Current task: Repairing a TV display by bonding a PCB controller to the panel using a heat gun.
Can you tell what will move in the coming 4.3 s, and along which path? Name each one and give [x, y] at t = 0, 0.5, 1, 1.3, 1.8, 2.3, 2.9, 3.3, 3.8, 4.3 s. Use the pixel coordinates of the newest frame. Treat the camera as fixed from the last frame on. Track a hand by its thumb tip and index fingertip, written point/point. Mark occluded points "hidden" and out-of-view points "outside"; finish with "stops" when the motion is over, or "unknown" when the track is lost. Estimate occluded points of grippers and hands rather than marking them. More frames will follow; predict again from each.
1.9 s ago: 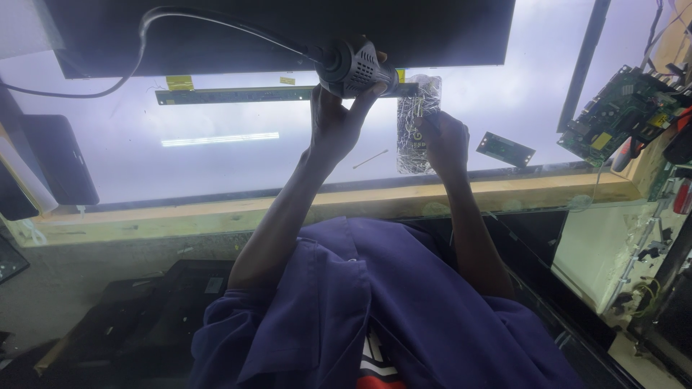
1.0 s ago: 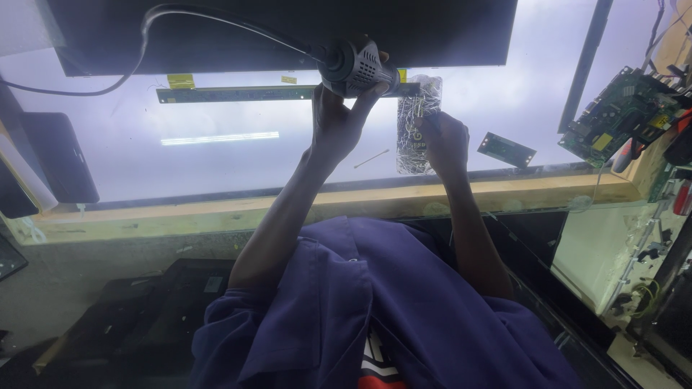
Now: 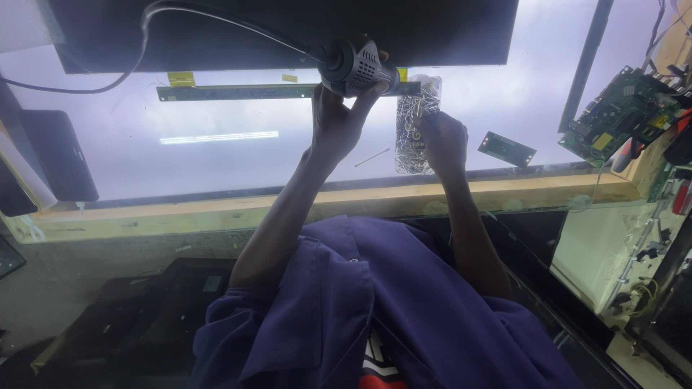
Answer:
black corded heat gun: [358, 66] [356, 67] [355, 66] [355, 65] [355, 66] [355, 66] [350, 67] [348, 67] [345, 70] [341, 71]
left hand: [382, 82]/[379, 57] [379, 82]/[374, 58] [379, 82]/[376, 57] [379, 81]/[375, 58] [377, 82]/[374, 57] [378, 83]/[374, 57] [376, 82]/[373, 59] [373, 84]/[372, 60] [370, 84]/[369, 60] [375, 79]/[359, 74]

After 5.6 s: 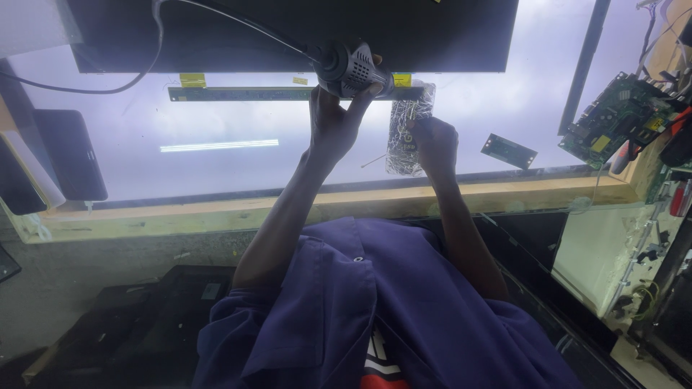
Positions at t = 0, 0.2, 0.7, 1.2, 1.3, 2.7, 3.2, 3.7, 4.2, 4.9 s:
black corded heat gun: [351, 70] [352, 69] [350, 70] [346, 71] [346, 72] [344, 72] [341, 71] [301, 74] [51, 77] outside
cracked glass screen protector: [409, 129] [406, 131] [405, 132] [407, 129] [406, 130] [402, 130] [401, 131] [403, 140] [343, 150] [251, 120]
left hand: [375, 84]/[373, 61] [375, 85]/[373, 62] [379, 80]/[370, 69] [378, 77]/[364, 71] [378, 76]/[365, 71] [375, 78]/[363, 70] [373, 78]/[361, 71] [338, 77]/[328, 77] [105, 73]/[113, 85] [23, 58]/[34, 69]
right hand: [411, 122]/[415, 141] [408, 123]/[411, 141] [406, 124]/[408, 141] [409, 122]/[410, 137] [407, 122]/[409, 136] [403, 122]/[406, 136] [400, 124]/[405, 138] [402, 131]/[404, 144] [342, 143]/[349, 151] [247, 112]/[263, 131]

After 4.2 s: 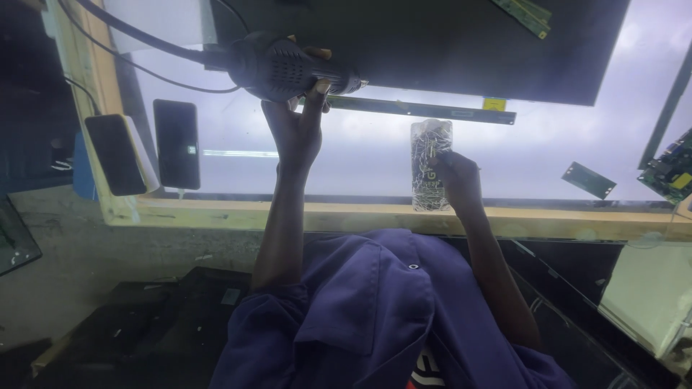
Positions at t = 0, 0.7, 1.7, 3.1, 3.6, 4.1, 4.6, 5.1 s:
black corded heat gun: [283, 68] [192, 49] [215, 52] [234, 57] [236, 58] [234, 57] [238, 57] [245, 56]
cracked glass screen protector: [431, 165] [349, 129] stops
left hand: [331, 69]/[324, 80] [229, 51]/[228, 61] [244, 56]/[238, 60] [259, 69]/[257, 55] [260, 70]/[257, 54] [260, 68]/[257, 54] [261, 68]/[259, 53] [268, 68]/[265, 54]
right hand: [433, 158]/[436, 167] [348, 121]/[359, 140] [345, 120]/[353, 136] stops

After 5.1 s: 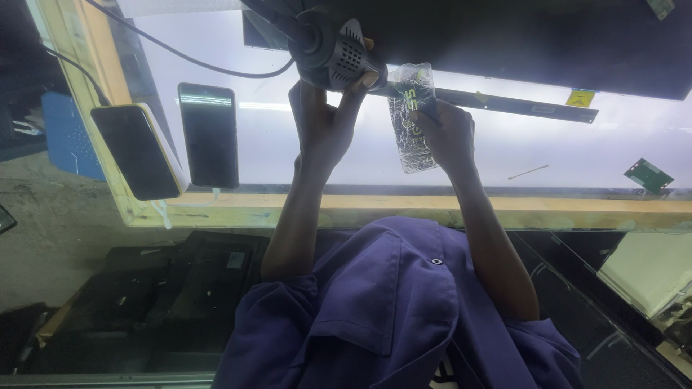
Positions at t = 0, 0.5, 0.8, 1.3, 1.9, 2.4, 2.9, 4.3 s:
black corded heat gun: [337, 52] [337, 53] [337, 53] [334, 52] [332, 53] [331, 52] [329, 54] [323, 53]
cracked glass screen protector: [414, 118] [414, 120] [413, 119] [411, 120] [407, 120] [403, 123] [401, 122] [397, 125]
right hand: [414, 113]/[418, 126] [414, 115]/[419, 127] [413, 112]/[419, 130] [411, 114]/[422, 132] [407, 115]/[422, 136] [403, 118]/[416, 138] [401, 116]/[414, 138] [397, 120]/[398, 133]

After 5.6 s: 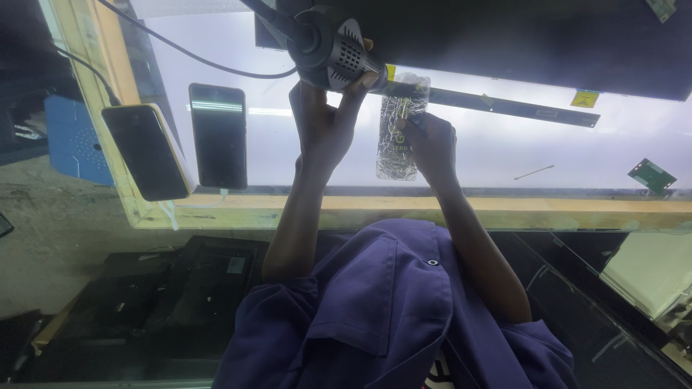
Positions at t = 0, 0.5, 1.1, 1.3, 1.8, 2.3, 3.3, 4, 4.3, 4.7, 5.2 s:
black corded heat gun: [336, 51] [333, 50] [332, 51] [333, 51] [330, 51] [332, 51] [328, 51] [326, 51] stops
left hand: [371, 72]/[361, 46] [368, 71]/[359, 45] [368, 71]/[357, 45] [367, 72]/[359, 48] [366, 71]/[353, 45] [367, 72]/[355, 44] [363, 71]/[351, 43] stops

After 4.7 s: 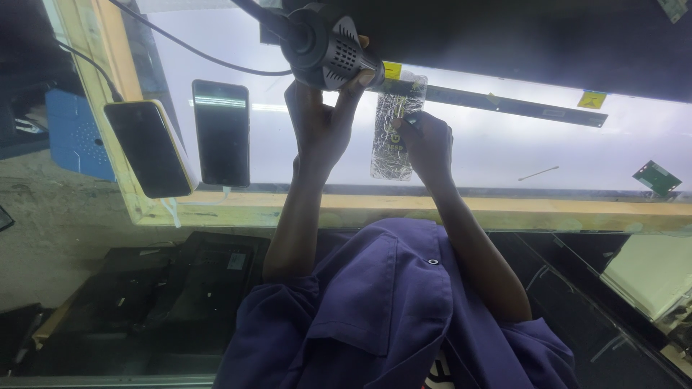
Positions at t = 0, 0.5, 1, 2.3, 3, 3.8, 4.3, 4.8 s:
black corded heat gun: [332, 50] [328, 50] [326, 51] [324, 51] [322, 51] [318, 52] [317, 52] outside
cracked glass screen protector: [398, 128] [399, 125] [395, 127] [394, 127] [394, 128] [391, 128] [386, 130] [403, 142]
left hand: [368, 71]/[357, 42] [365, 71]/[354, 42] [365, 72]/[353, 43] [362, 71]/[349, 43] [360, 72]/[347, 43] [357, 72]/[345, 43] [356, 73]/[344, 44] outside
right hand: [396, 119]/[397, 129] [398, 117]/[405, 140] [394, 118]/[399, 138] [392, 118]/[395, 135] [393, 118]/[398, 140] [389, 118]/[391, 135] [384, 121]/[397, 146] [403, 136]/[412, 152]

